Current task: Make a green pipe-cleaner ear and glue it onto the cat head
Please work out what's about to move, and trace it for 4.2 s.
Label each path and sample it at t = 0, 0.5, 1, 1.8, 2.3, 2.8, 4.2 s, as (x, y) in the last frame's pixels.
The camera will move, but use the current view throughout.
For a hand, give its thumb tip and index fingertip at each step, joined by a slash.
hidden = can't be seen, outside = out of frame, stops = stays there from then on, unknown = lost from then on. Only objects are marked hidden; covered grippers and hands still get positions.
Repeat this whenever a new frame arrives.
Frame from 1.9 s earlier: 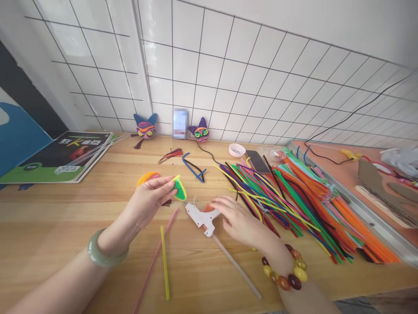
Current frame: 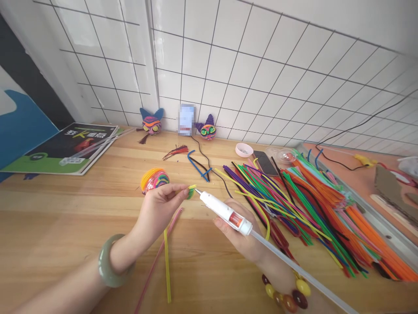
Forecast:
green and yellow pipe-cleaner ear: (191, 191) (190, 192) (189, 192) (189, 194) (193, 199) (204, 217) (203, 219)
white hot glue gun: (225, 214) (221, 218) (218, 223) (222, 211) (212, 222) (218, 230) (218, 230)
left hand: (190, 193)/(191, 189) (190, 193)/(191, 190) (189, 193)/(191, 190) (189, 191)/(189, 188) (192, 193)/(191, 191) (205, 210)/(207, 209) (198, 196)/(205, 201)
right hand: (218, 218)/(222, 220) (216, 222)/(218, 221) (225, 223)/(221, 225) (226, 214)/(222, 211) (231, 224)/(214, 203) (213, 218)/(210, 200) (216, 214)/(208, 210)

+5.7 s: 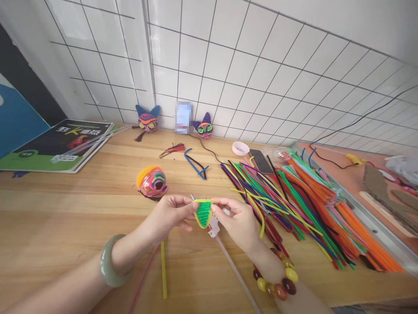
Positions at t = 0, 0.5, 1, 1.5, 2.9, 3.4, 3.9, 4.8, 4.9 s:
green and yellow pipe-cleaner ear: (203, 212) (203, 212) (203, 211) (203, 211) (204, 210) (204, 209) (204, 207) (201, 200) (200, 199)
left hand: (201, 205)/(202, 211) (203, 210)/(206, 208) (207, 222)/(211, 210) (207, 221)/(211, 211) (209, 224)/(214, 212) (208, 223)/(213, 212) (207, 221)/(211, 210) (199, 206)/(202, 200) (198, 204)/(201, 199)

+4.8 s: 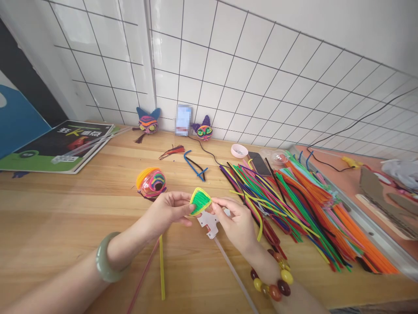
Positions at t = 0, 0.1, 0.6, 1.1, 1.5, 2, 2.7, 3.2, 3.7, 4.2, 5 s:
green and yellow pipe-cleaner ear: (200, 201) (199, 201) (197, 199) (197, 199) (195, 198) (194, 198) (190, 203) (196, 217) (212, 201) (218, 196) (227, 194)
orange multicolored cat head ball: (152, 183) (152, 183) (152, 183) (152, 183) (152, 183) (152, 183) (152, 183) (152, 183) (155, 183) (164, 178) (195, 210)
left hand: (197, 207)/(200, 202) (196, 205)/(199, 200) (194, 201)/(198, 197) (194, 198)/(198, 196) (193, 197)/(195, 193) (194, 196)/(193, 192) (191, 200)/(191, 185) (196, 221)/(201, 188) (167, 180)/(153, 157) (156, 161)/(172, 164) (197, 219)/(198, 183)
right hand: (216, 205)/(210, 202) (216, 206)/(209, 202) (214, 209)/(207, 204) (214, 210)/(205, 204) (211, 211)/(202, 205) (210, 212)/(201, 207) (209, 215)/(202, 215) (204, 220)/(198, 212) (218, 204)/(214, 196) (223, 201)/(219, 192) (231, 199)/(228, 188)

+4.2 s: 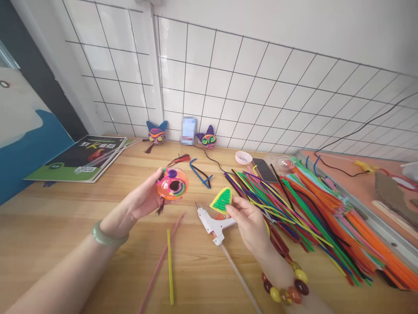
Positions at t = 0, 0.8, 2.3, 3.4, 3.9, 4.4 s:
green and yellow pipe-cleaner ear: (222, 201) (231, 200) (228, 199) (223, 205) stops
orange multicolored cat head ball: (172, 185) (201, 215) (195, 203) (187, 209) (189, 209) (190, 210)
left hand: (164, 170)/(179, 172) (202, 224)/(204, 189) (188, 189)/(203, 194) (194, 218)/(188, 179) (194, 225)/(194, 196) (194, 228)/(194, 197)
right hand: (227, 206)/(224, 198) (234, 205)/(232, 193) (232, 205)/(229, 195) (228, 211)/(224, 200) stops

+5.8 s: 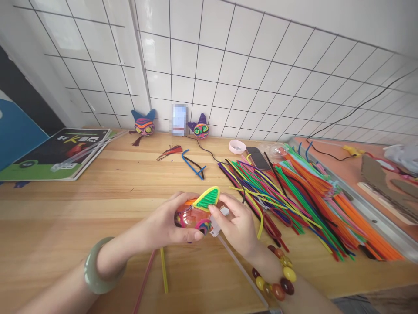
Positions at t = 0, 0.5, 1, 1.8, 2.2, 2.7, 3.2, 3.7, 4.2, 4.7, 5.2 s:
green and yellow pipe-cleaner ear: (208, 199) (206, 200) (204, 199) (207, 196) (209, 194) (210, 194) (211, 195) (210, 195) (211, 194) (231, 180) (219, 186)
orange multicolored cat head ball: (193, 218) (193, 224) (192, 225) (195, 225) (197, 221) (196, 220) (197, 220) (198, 220) (197, 219) (180, 182) (172, 175)
left hand: (202, 236)/(204, 201) (194, 205)/(203, 198) (196, 205)/(207, 200) (196, 208)/(208, 207) (199, 244)/(209, 201) (199, 241)/(206, 200) (199, 238)/(207, 200) (199, 238)/(206, 200) (199, 235)/(203, 202) (183, 191)/(178, 171) (177, 183)/(172, 167)
right hand: (212, 206)/(208, 203) (212, 208)/(204, 201) (210, 209)/(203, 206) (212, 205)/(205, 202) (213, 204)/(207, 201) (214, 203)/(207, 200) (215, 203)/(208, 201) (215, 204)/(208, 202) (215, 204)/(208, 203) (234, 184)/(237, 172) (234, 188)/(230, 176)

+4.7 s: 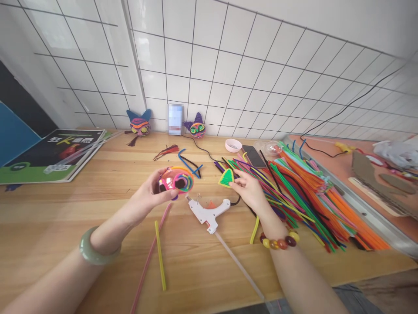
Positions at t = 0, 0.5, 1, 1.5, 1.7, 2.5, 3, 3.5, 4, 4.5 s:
green and yellow pipe-cleaner ear: (227, 179) (215, 185) (215, 185) (215, 185) (214, 186) stops
white hot glue gun: (206, 215) (206, 215) (206, 215) (206, 215) (206, 215) (206, 215) (206, 215) (218, 195) (214, 199) (212, 202)
orange multicolored cat head ball: (176, 181) (168, 175) (164, 173) (163, 175) (164, 176) (165, 177) (165, 177) (169, 178) (170, 181) (172, 182)
left hand: (179, 189)/(175, 170) (174, 182)/(168, 166) (170, 178)/(163, 163) (170, 179)/(163, 166) (171, 181)/(162, 166) (172, 184)/(162, 167) (172, 185)/(162, 166) (176, 190)/(163, 162) (177, 193)/(169, 166) (180, 193)/(173, 170)
right hand: (230, 183)/(233, 170) (230, 186)/(226, 174) (228, 214)/(206, 208) (231, 189)/(211, 180) (223, 184)/(206, 180) (220, 185)/(204, 182) (232, 203)/(209, 195) (219, 202)/(214, 192) (208, 208)/(206, 203) (205, 209)/(207, 214)

